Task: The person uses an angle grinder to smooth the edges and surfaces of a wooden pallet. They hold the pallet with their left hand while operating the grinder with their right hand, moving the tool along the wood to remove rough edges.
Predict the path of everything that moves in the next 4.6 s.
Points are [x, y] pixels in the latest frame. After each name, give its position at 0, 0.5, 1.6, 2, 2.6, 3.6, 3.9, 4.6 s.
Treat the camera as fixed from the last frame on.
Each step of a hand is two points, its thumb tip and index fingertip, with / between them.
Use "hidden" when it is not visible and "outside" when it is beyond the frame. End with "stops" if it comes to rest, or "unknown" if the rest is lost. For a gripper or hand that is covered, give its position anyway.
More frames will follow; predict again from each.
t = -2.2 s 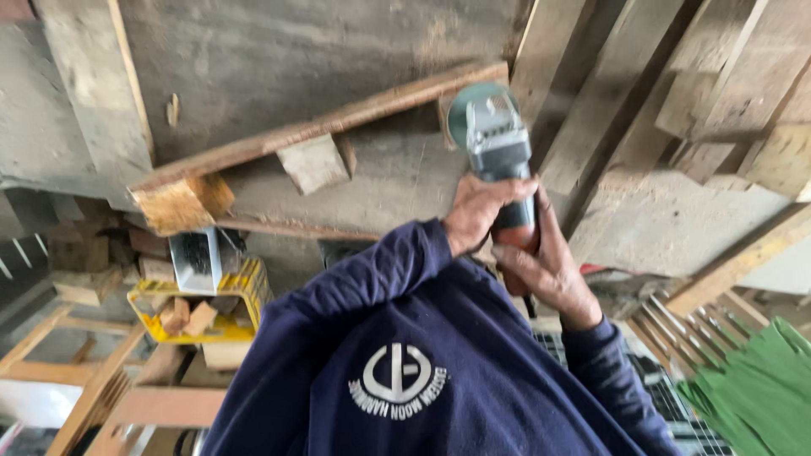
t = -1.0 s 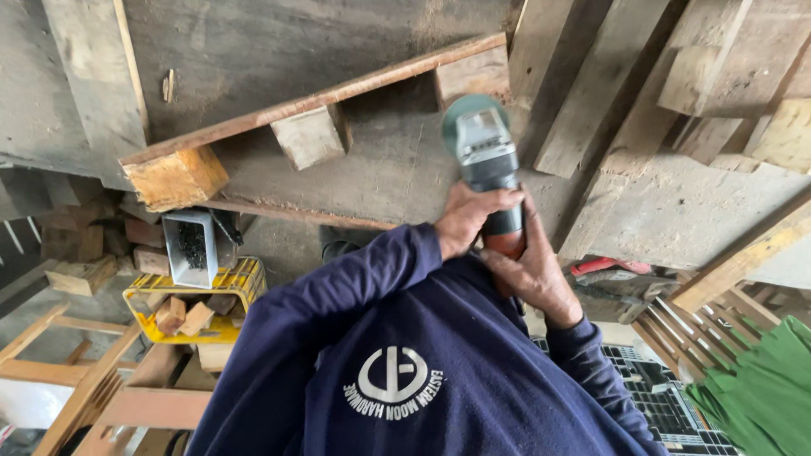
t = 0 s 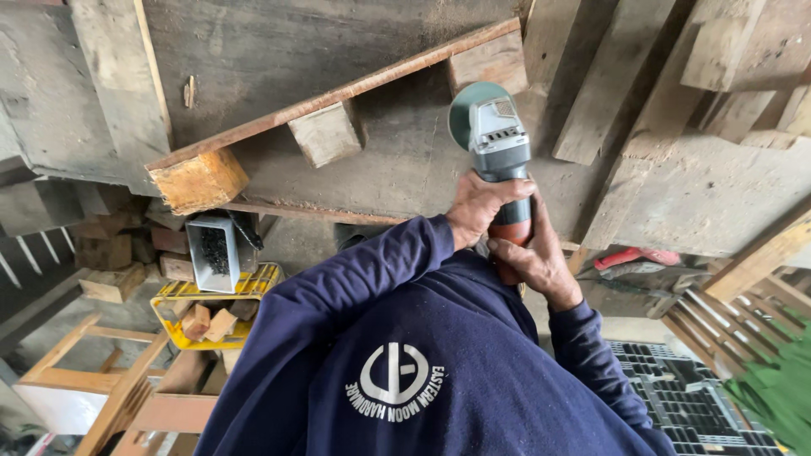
gray and orange angle grinder: [503, 174] [489, 183] [503, 170] [506, 150] [512, 158] [497, 164] [497, 168] [536, 156]
left hand: [527, 187]/[526, 180] [514, 196]/[513, 188] [526, 186]/[523, 176] [530, 159]/[527, 150] [543, 161]/[540, 157] [520, 184]/[522, 177] [522, 185]/[522, 181] [560, 172]/[561, 166]
right hand: [490, 241]/[523, 177] [478, 252]/[513, 184] [495, 244]/[537, 171] [497, 221]/[534, 157] [500, 225]/[538, 155] [489, 242]/[522, 177] [493, 247]/[526, 177] [516, 230]/[558, 164]

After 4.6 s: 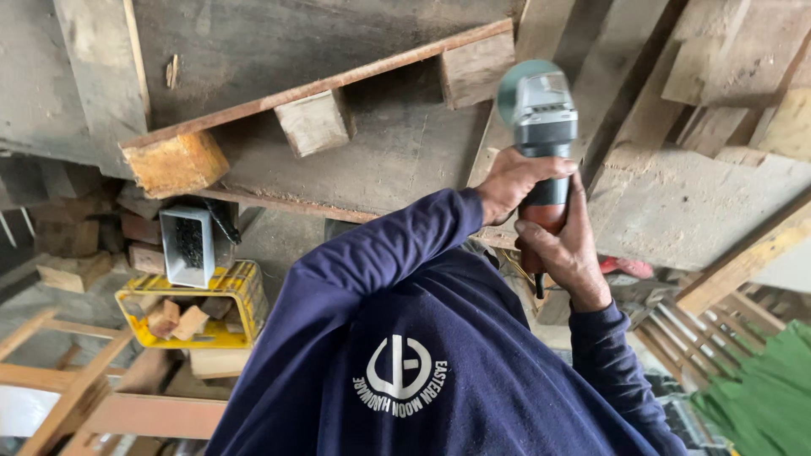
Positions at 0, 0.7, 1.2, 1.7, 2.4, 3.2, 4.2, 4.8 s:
gray and orange angle grinder: [545, 153] [435, 205] [360, 213] [340, 204] [300, 187] [302, 196] [340, 228] [345, 219]
left hand: [568, 171]/[568, 166] [460, 227]/[465, 215] [383, 224]/[390, 216] [362, 213]/[371, 205] [323, 192]/[334, 188] [323, 202]/[334, 196] [357, 244]/[365, 229] [362, 237]/[374, 220]
right hand: [521, 227]/[566, 164] [428, 282]/[453, 216] [341, 286]/[377, 214] [328, 275]/[362, 207] [294, 264]/[322, 188] [294, 270]/[326, 196] [342, 296]/[370, 225] [340, 288]/[365, 220]

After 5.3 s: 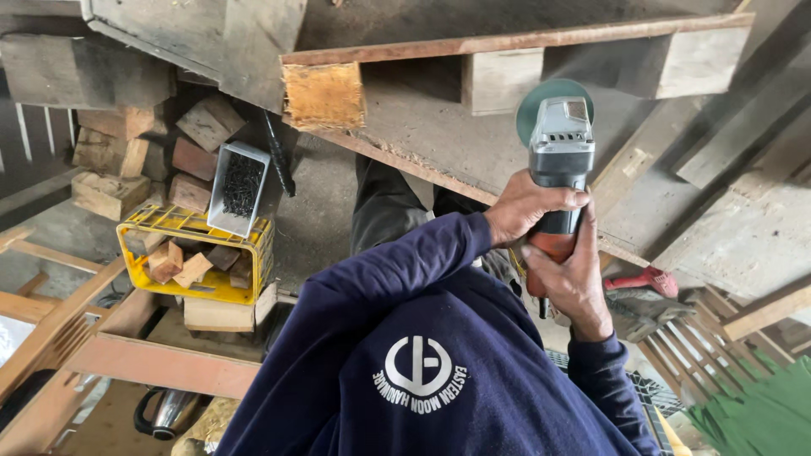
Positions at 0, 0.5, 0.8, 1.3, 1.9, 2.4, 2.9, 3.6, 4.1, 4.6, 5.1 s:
gray and orange angle grinder: [559, 176] [487, 142] [417, 110] [486, 105] [493, 96] [419, 117] [390, 150] [362, 155] [352, 156] [360, 146] [376, 144]
left hand: [580, 202]/[579, 189] [511, 168]/[515, 154] [440, 128]/[448, 121] [506, 126]/[514, 120] [519, 116]/[526, 105] [448, 132]/[449, 121] [409, 163]/[412, 150] [381, 164]/[383, 150] [372, 163]/[377, 149] [387, 155]/[392, 142] [393, 153]/[396, 140]
right hand: [527, 247]/[576, 188] [458, 220]/[497, 153] [407, 195]/[448, 111] [458, 186]/[513, 110] [484, 182]/[528, 100] [420, 205]/[441, 128] [398, 226]/[425, 151] [381, 227]/[396, 147] [366, 225]/[380, 141] [367, 218]/[380, 132] [391, 219]/[408, 137]

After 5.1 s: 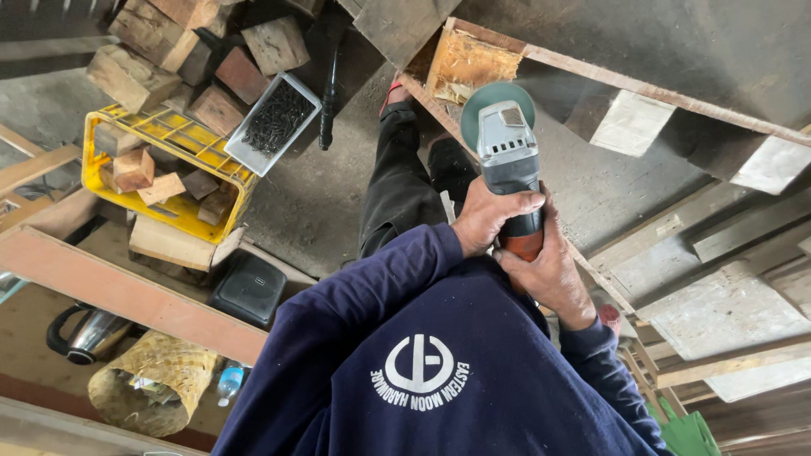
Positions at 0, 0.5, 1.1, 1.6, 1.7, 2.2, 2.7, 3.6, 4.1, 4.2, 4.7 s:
gray and orange angle grinder: [512, 180] [510, 185] [524, 177] [509, 167] [507, 162] [509, 162] [497, 160] [483, 150] [483, 173] [479, 158] [490, 171]
left hand: [535, 199]/[533, 184] [538, 199]/[536, 186] [544, 190]/[544, 178] [536, 181]/[539, 169] [531, 180]/[534, 167] [528, 179]/[528, 165] [524, 168]/[523, 156] [511, 171]/[510, 160] [509, 172]/[507, 159] [507, 179]/[506, 168] [514, 179]/[513, 166]
right hand: [498, 253]/[541, 184] [497, 253]/[535, 190] [507, 247]/[547, 173] [502, 241]/[544, 170] [502, 239]/[542, 166] [498, 235]/[536, 156] [500, 235]/[527, 159] [492, 236]/[516, 162] [486, 240]/[508, 160] [489, 245]/[512, 173] [496, 244]/[523, 172]

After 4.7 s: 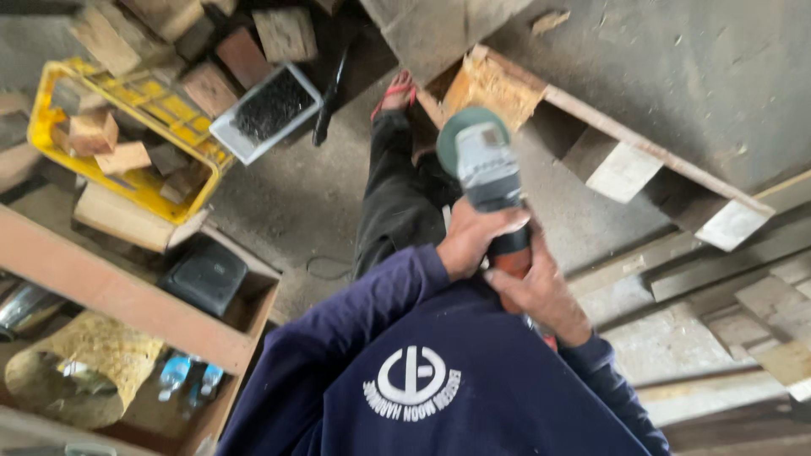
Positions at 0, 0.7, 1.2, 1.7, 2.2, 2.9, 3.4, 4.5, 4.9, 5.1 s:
gray and orange angle grinder: [494, 199] [507, 195] [493, 187] [500, 196] [507, 181] [503, 194] [519, 186] [513, 204] [515, 188] [511, 206]
left hand: [519, 213]/[517, 197] [522, 217]/[523, 199] [515, 214]/[518, 191] [522, 211]/[524, 192] [532, 213]/[530, 201] [528, 215]/[525, 201] [542, 222]/[538, 211] [542, 221]/[537, 210] [541, 217]/[535, 206] [543, 215]/[538, 203]

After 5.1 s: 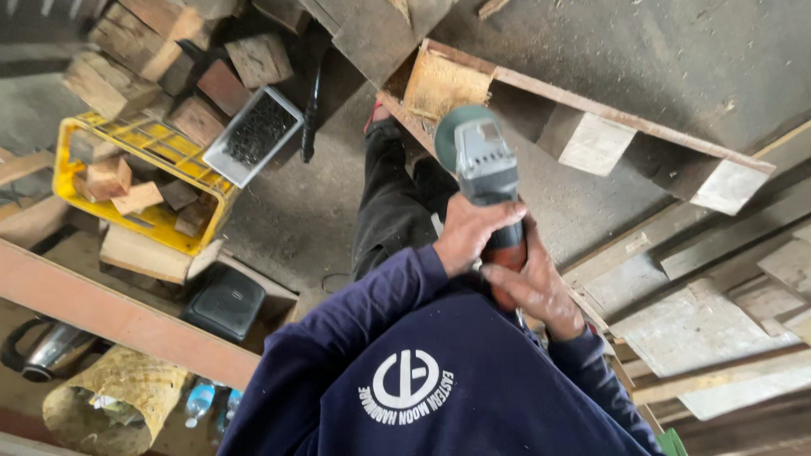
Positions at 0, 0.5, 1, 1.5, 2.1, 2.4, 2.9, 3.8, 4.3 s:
gray and orange angle grinder: [492, 195] [492, 180] [494, 186] [487, 153] [501, 161] [561, 120] [525, 91] [589, 135] [512, 189]
left hand: [523, 200]/[519, 190] [522, 200]/[519, 190] [516, 188]/[515, 176] [512, 178]/[510, 166] [525, 177]/[526, 164] [590, 136]/[587, 118] [556, 100]/[553, 83] [620, 156]/[608, 127] [541, 200]/[535, 188]
right hand: [478, 261]/[508, 190] [488, 258]/[511, 202] [487, 254]/[516, 186] [489, 238]/[516, 173] [498, 239]/[527, 174] [550, 201]/[585, 123] [546, 172]/[559, 76] [579, 212]/[608, 142] [498, 261]/[528, 197]

